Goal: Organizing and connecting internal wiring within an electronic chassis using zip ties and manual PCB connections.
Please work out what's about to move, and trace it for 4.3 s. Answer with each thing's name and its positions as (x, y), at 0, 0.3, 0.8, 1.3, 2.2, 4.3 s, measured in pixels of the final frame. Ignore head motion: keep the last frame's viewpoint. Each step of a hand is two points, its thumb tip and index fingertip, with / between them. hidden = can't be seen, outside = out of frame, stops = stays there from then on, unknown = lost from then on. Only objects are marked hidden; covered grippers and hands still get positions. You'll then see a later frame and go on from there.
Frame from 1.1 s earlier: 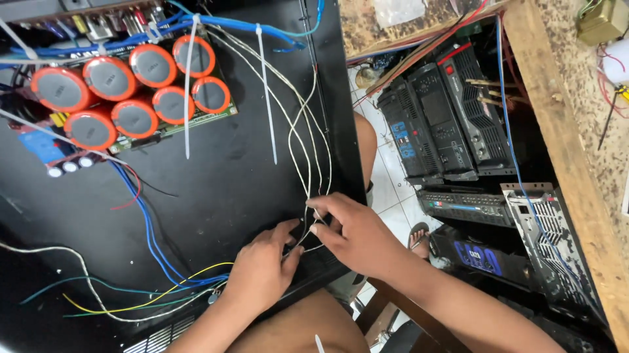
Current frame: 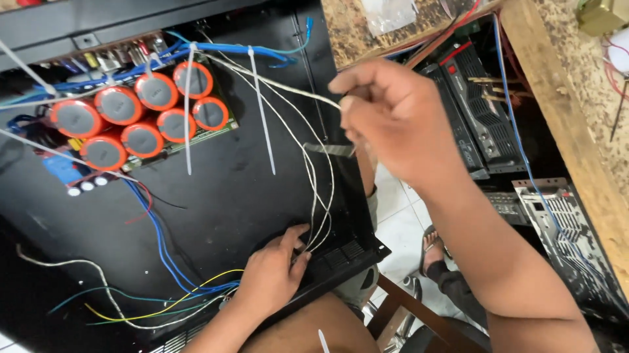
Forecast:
thick white cable: (319, 97) (320, 123) (344, 93) (397, 57) (388, 88) (256, 179)
left hand: (305, 256)/(305, 227) (305, 257)/(305, 227) (305, 256)/(306, 224) (303, 254)/(300, 225) (307, 254)/(305, 223) (251, 212)/(284, 201)
right hand: (343, 104)/(332, 98) (366, 158)/(346, 143) (448, 137)/(433, 103) (535, 110)/(514, 85) (503, 160)/(513, 132) (406, 229)/(406, 238)

